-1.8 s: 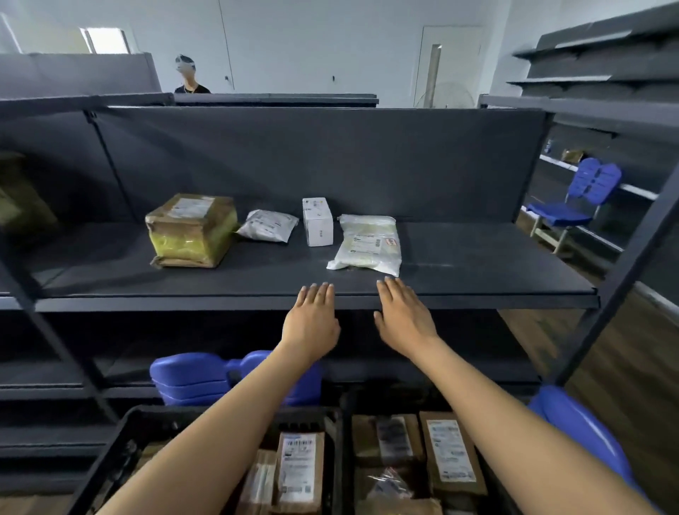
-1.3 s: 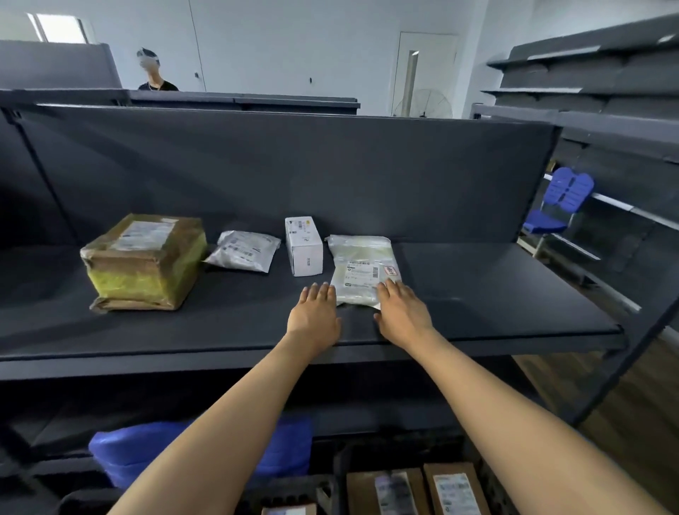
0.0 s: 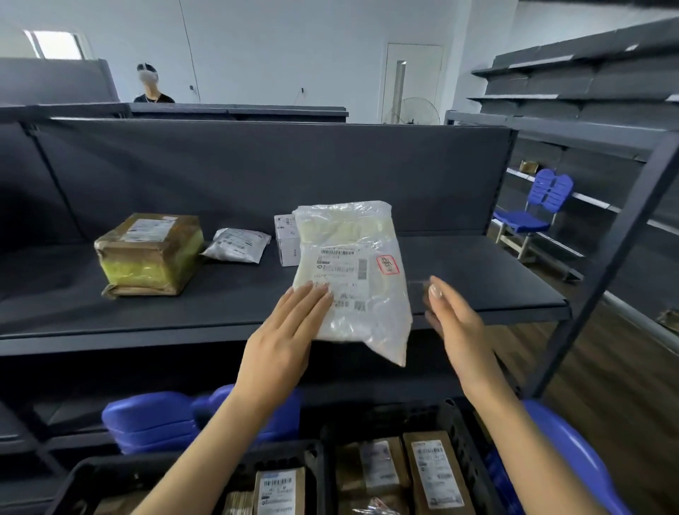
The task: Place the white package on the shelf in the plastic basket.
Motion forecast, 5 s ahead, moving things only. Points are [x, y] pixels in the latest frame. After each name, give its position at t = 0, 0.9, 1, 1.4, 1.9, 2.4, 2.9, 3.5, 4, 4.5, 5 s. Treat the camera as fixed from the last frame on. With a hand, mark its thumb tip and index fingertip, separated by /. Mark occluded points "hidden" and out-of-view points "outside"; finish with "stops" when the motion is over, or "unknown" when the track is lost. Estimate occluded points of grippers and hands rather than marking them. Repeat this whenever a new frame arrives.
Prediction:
large white plastic mailer: [350, 276] [327, 345] [321, 343] [276, 336] [224, 353] [187, 425] [146, 503] outside outside outside outside
left hand: [293, 326]/[324, 293] [295, 397]/[309, 369] [287, 393]/[303, 372] [253, 395]/[267, 369] [190, 369]/[194, 350] [82, 454]/[94, 434] outside outside outside outside outside
right hand: [432, 287]/[423, 270] [380, 361]/[370, 326] [382, 355]/[368, 327] [350, 414]/[342, 386] [328, 448]/[314, 428] [284, 477]/[284, 455] [247, 506]/[253, 484] outside outside outside outside

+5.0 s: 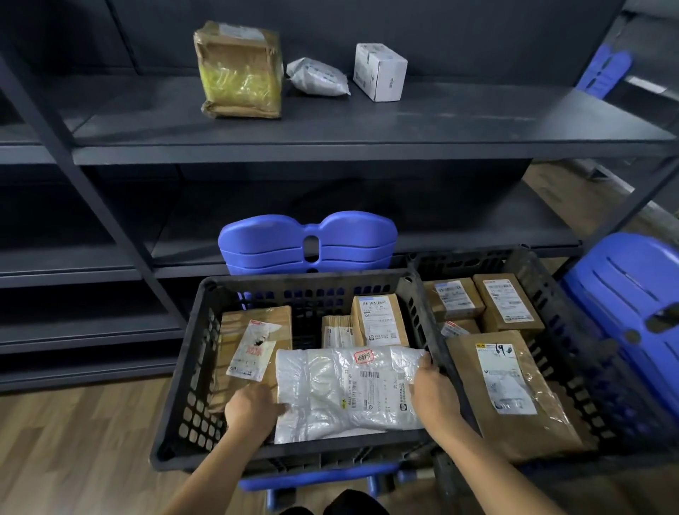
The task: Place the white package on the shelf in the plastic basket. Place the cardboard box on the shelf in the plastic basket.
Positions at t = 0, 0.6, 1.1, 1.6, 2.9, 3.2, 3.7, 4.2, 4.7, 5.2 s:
cardboard box with yellow tape: [240, 70] [240, 70] [240, 70] [240, 70] [240, 70] [241, 62] [241, 65] [240, 57] [272, 96] [417, 198]
left hand: [292, 400]/[262, 390] [301, 400]/[305, 364] [321, 415]/[306, 368] [310, 381]/[289, 335] [226, 59]/[196, 40] [215, 28]/[200, 54] [218, 26]/[222, 62] [215, 49]/[226, 65] [246, 106]/[249, 110] [433, 250]/[393, 227]
right hand: [421, 376]/[430, 347] [403, 417]/[404, 352] [400, 423]/[402, 353] [385, 389]/[387, 326] [269, 45]/[291, 37] [257, 31]/[277, 55] [251, 30]/[262, 60] [260, 51]/[262, 52] [306, 121]/[321, 92] [494, 237]/[473, 191]

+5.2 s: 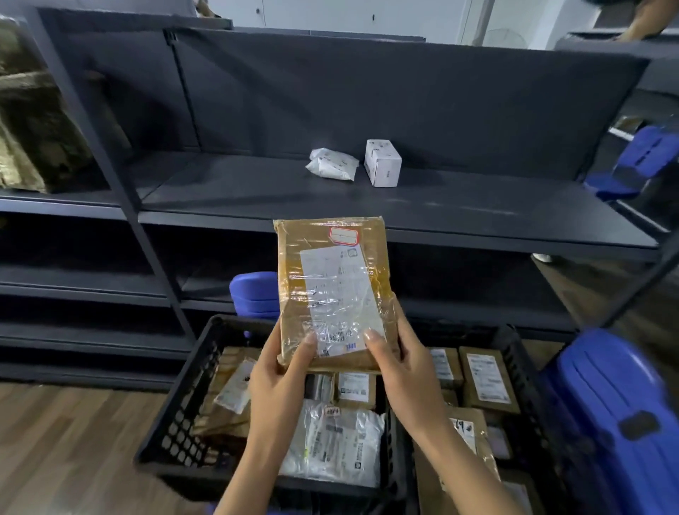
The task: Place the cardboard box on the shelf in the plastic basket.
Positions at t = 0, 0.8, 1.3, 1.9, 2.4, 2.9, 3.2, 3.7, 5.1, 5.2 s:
cardboard box with yellow tape: [335, 292] [350, 323] [369, 315] [376, 286] [387, 287] [378, 280] [371, 271] [398, 288] [419, 306] [407, 312]
left hand: [314, 337]/[311, 312] [310, 377]/[322, 366] [317, 338]/[304, 302] [346, 331]/[337, 302] [332, 299]/[344, 282] [363, 310]/[326, 281] [333, 286]/[340, 268] [351, 281]/[365, 266] [373, 315]/[379, 307] [363, 320]/[370, 308]
right hand: [364, 332]/[380, 291] [419, 356]/[418, 317] [420, 323]/[405, 310] [455, 308]/[437, 297] [443, 278]/[422, 279] [427, 315]/[412, 305] [500, 313]/[472, 291] [458, 312]/[428, 276] [475, 306]/[460, 295] [455, 312]/[445, 297]

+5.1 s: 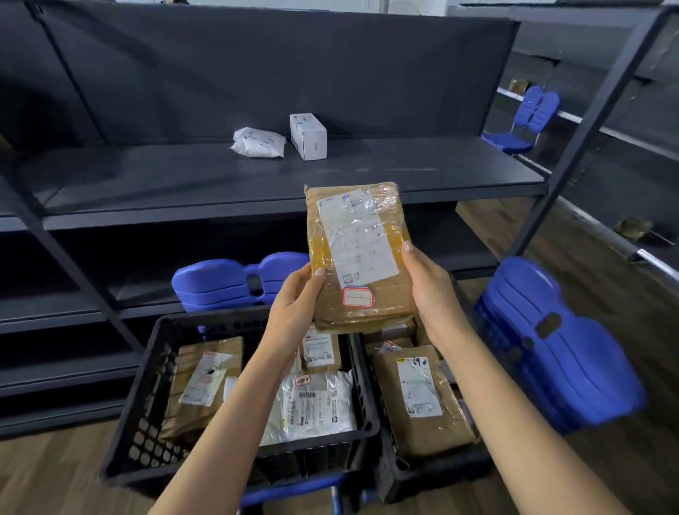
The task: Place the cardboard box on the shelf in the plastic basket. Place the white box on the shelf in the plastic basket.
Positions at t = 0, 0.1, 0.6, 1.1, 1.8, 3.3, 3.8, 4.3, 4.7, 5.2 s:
cardboard box with yellow tape: [360, 256] [351, 263] [267, 293] [248, 320] [274, 349] [271, 342] [272, 342] [269, 351] stops
left hand: [319, 269]/[324, 262] [311, 276]/[316, 266] [229, 308]/[230, 299] [206, 330]/[207, 320] [235, 366]/[240, 353] [267, 353]/[255, 327] [266, 360]/[260, 339] [230, 252]/[228, 236] [273, 186]/[258, 161] [297, 153]/[285, 127]
right hand: [405, 242]/[393, 239] [390, 252]/[381, 242] [293, 282]/[290, 270] [261, 306]/[263, 294] [284, 335]/[293, 324] [273, 350]/[283, 325] [271, 353]/[278, 330] [277, 250]/[280, 231] [306, 172]/[315, 151] [311, 146]/[327, 128]

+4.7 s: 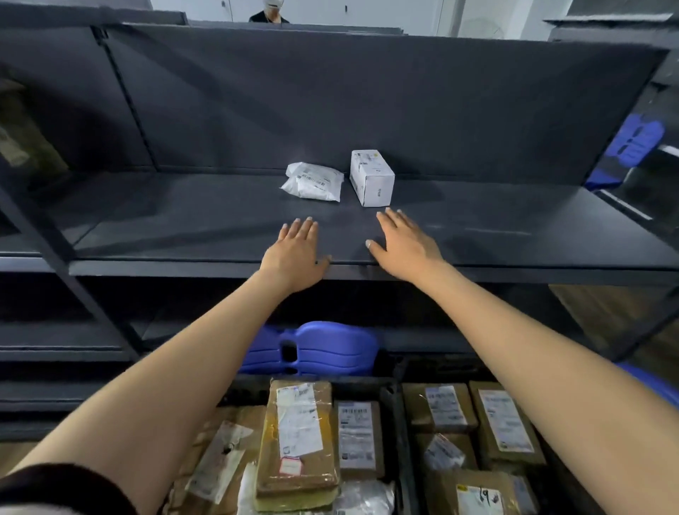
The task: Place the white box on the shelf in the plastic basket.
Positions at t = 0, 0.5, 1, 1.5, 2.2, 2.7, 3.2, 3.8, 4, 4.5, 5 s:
small white box: [371, 177] [371, 177] [372, 171] [389, 180] [395, 293] [424, 347] [461, 377] [451, 381] [458, 382] [482, 397] [500, 419]
left hand: [327, 252]/[311, 217] [358, 202]/[347, 170] [371, 200]/[363, 161] [359, 180]/[346, 175] [348, 288]/[357, 282] [386, 359]/[378, 333] [400, 383]/[401, 354] [402, 397]/[393, 368] [416, 401]/[397, 368] [436, 402]/[424, 383] [468, 427]/[448, 399]
right hand: [369, 237]/[382, 208] [375, 195]/[396, 173] [363, 186]/[382, 175] [406, 191]/[411, 171] [445, 298]/[435, 279] [468, 365]/[457, 329] [551, 406]/[506, 327] [511, 389]/[501, 355] [525, 381]/[503, 354] [541, 397]/[535, 377] [544, 429]/[545, 401]

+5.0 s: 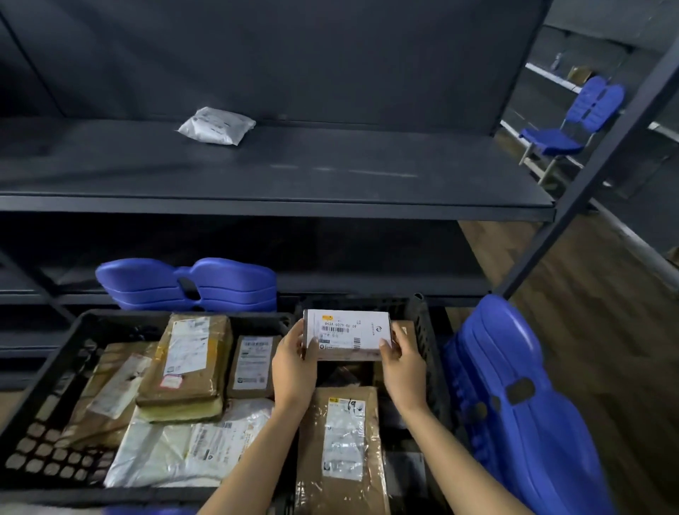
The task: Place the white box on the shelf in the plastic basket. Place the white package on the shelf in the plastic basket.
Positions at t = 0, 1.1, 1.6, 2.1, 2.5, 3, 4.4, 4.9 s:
small white box: [347, 333] [341, 368] [341, 372] [340, 372] [340, 373] [340, 373] hidden hidden
left hand: [314, 340]/[304, 318] [330, 378]/[309, 358] [332, 377]/[312, 367] [341, 382]/[321, 369] [338, 375]/[320, 350] [233, 270]/[206, 232] [191, 140]/[185, 105] [187, 132]/[196, 107]
right hand: [382, 340]/[393, 320] [359, 378]/[372, 358] [357, 374]/[368, 362] [343, 382]/[357, 369] [346, 369]/[359, 346] [272, 268]/[284, 233] [216, 149]/[229, 117] [232, 138]/[229, 118]

